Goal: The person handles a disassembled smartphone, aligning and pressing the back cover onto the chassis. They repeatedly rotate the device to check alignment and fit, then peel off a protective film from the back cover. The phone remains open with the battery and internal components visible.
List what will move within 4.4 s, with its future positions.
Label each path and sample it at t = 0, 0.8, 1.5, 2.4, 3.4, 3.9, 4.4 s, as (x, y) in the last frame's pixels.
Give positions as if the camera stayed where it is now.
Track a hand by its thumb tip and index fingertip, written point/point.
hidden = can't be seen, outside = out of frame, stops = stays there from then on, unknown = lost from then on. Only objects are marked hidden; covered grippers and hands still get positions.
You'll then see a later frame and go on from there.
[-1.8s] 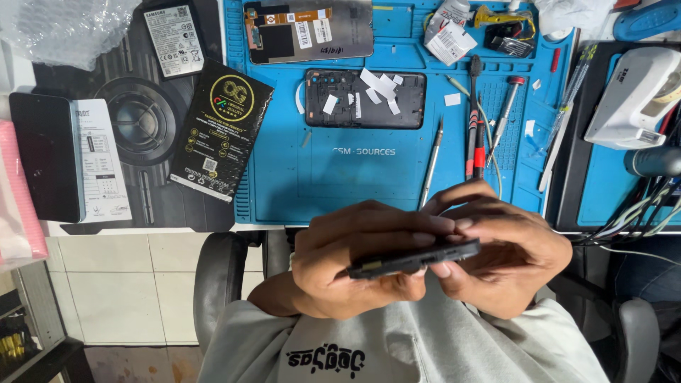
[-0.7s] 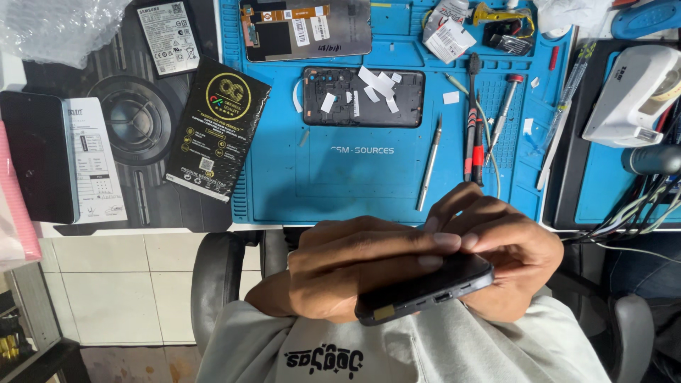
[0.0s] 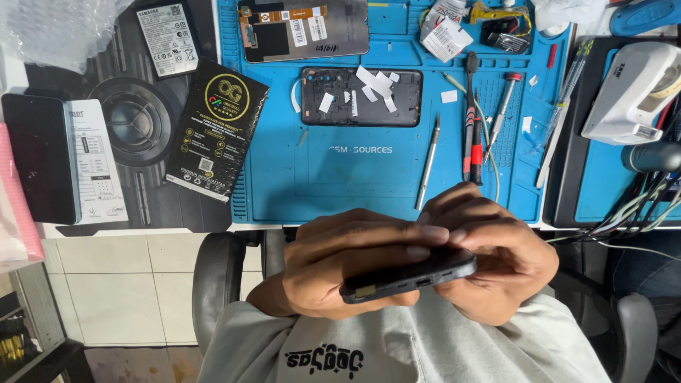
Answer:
opened Oppo smartphone with exposed battery: (410, 274) (417, 274) (400, 245) (401, 237) (421, 196) (424, 200) (425, 201)
left hand: (429, 296)/(424, 248) (434, 284)/(427, 244) (423, 239)/(412, 221) (420, 236)/(407, 216) (419, 229)/(416, 174) stops
right hand: (438, 279)/(460, 233) (439, 273)/(467, 227) (423, 243)/(448, 204) (423, 238)/(447, 192) (454, 194)/(440, 126) (445, 197)/(444, 129) (439, 199)/(446, 136)

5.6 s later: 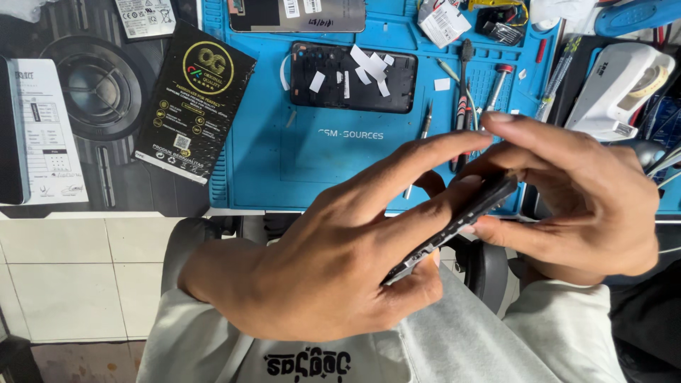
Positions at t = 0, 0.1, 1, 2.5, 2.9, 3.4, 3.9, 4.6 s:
opened Oppo smartphone with exposed battery: (454, 226) (458, 226) (478, 215) (446, 240) (448, 253) (447, 265) (444, 279) (443, 267)
left hand: (432, 266)/(476, 193) (431, 269)/(479, 190) (436, 259)/(450, 218) (423, 243)/(437, 196) (428, 260)/(441, 201) (429, 256)/(440, 221) (424, 262)/(433, 231) (428, 258)/(437, 220)
right hand: (473, 221)/(504, 114) (476, 221)/(511, 128) (496, 215)/(531, 144) (480, 222)/(527, 188) (492, 240)/(536, 198) (470, 246)/(536, 201) (461, 256)/(533, 202) (455, 247)/(541, 187)

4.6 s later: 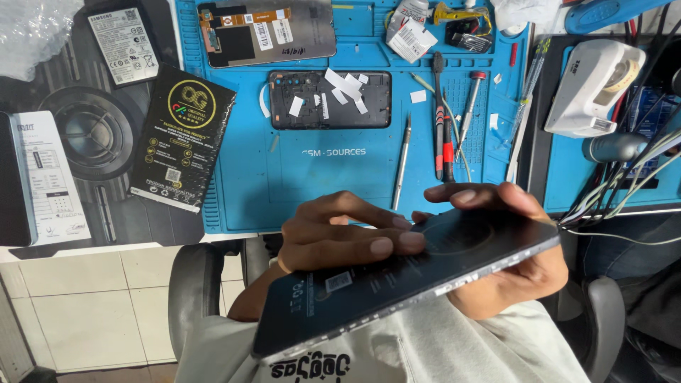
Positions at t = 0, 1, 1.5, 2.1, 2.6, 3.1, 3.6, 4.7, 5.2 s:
opened Oppo smartphone with exposed battery: (408, 281) (403, 268) (364, 213) (382, 236) (400, 289) (394, 288) (364, 216) (362, 183) (370, 182)
left hand: (389, 275)/(390, 239) (387, 277)/(391, 235) (383, 232)/(358, 201) (393, 237)/(359, 220) (391, 291)/(380, 255) (384, 285)/(378, 255) (380, 246)/(311, 220) (378, 219)/(356, 203) (387, 219)/(347, 185)
right hand: (426, 259)/(501, 195) (428, 242)/(487, 193) (424, 219)/(467, 173) (428, 221)/(480, 183) (420, 272)/(479, 206) (431, 264)/(489, 199) (435, 221)/(472, 173) (420, 188)/(453, 147) (419, 193)/(463, 134)

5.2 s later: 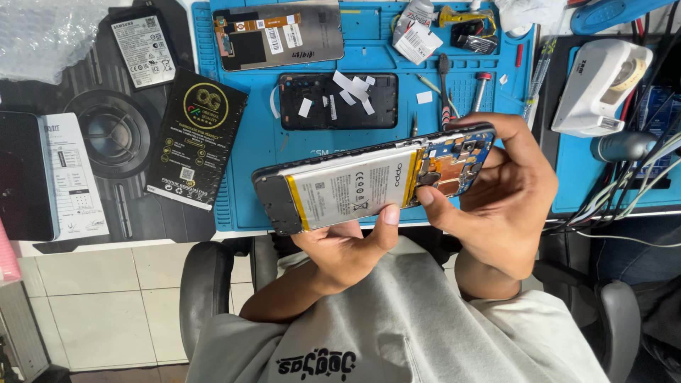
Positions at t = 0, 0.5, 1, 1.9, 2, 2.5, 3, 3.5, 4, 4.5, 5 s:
opened Oppo smartphone with exposed battery: (375, 179) (377, 177) (386, 178) (396, 205) (394, 209) (398, 198) (411, 193) (409, 196) (407, 198) (417, 198) (415, 200)
left hand: (391, 216)/(352, 183) (392, 208)/(379, 181) (396, 211)/(388, 179) (386, 246)/(379, 186) (295, 238)/(313, 149) (390, 200)/(385, 167) (390, 190)/(385, 157) (391, 196)/(386, 162) (390, 197)/(385, 170) (394, 205)/(395, 176) (394, 206)/(388, 184)
right hand: (422, 189)/(464, 132) (427, 199)/(468, 142) (427, 216)/(463, 133) (436, 207)/(510, 153) (434, 212)/(505, 166) (426, 209)/(461, 156) (414, 204)/(445, 141) (407, 189)/(433, 139) (407, 205)/(434, 138) (406, 208)/(456, 146) (403, 213)/(456, 157)

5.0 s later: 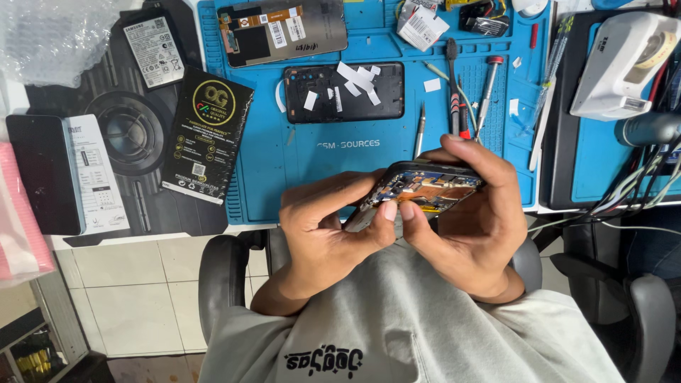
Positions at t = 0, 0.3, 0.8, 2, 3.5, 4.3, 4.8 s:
opened Oppo smartphone with exposed battery: (413, 194) (415, 191) (409, 192) (408, 181) (415, 188) (420, 195) (396, 171)
left hand: (392, 200)/(384, 177) (389, 199)/(378, 164) (382, 190)/(380, 161) (392, 186)/(377, 164) (388, 206)/(366, 183) (393, 210)/(368, 187) (376, 179)/(362, 162)
right hand: (402, 206)/(454, 148) (400, 204)/(459, 152) (405, 199)/(474, 123) (426, 181)/(457, 136) (429, 195)/(434, 148) (426, 198)/(433, 177) (414, 182)/(426, 139)

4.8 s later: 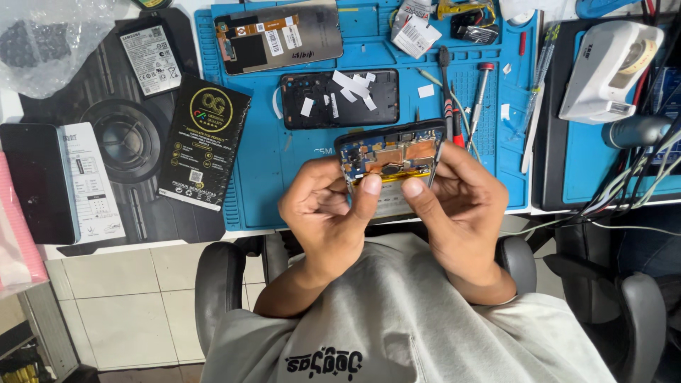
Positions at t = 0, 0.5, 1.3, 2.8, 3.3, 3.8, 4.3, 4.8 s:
opened Oppo smartphone with exposed battery: (392, 172) (388, 162) (316, 135) (297, 192) (377, 195) (399, 189) (405, 181) (396, 173)
left hand: (372, 181)/(358, 164) (369, 173)/(356, 154) (299, 158)/(300, 100) (252, 240)/(284, 144) (358, 247)/(367, 143) (404, 230)/(394, 146) (412, 219)/(402, 142) (426, 209)/(402, 148)
right hand: (410, 183)/(420, 141) (413, 166)/(415, 122) (455, 118)/(465, 114) (627, 112)/(633, 90) (672, 21)/outside (639, 31)/(641, 14) (562, 135)/(570, 125) (474, 188)/(497, 194)

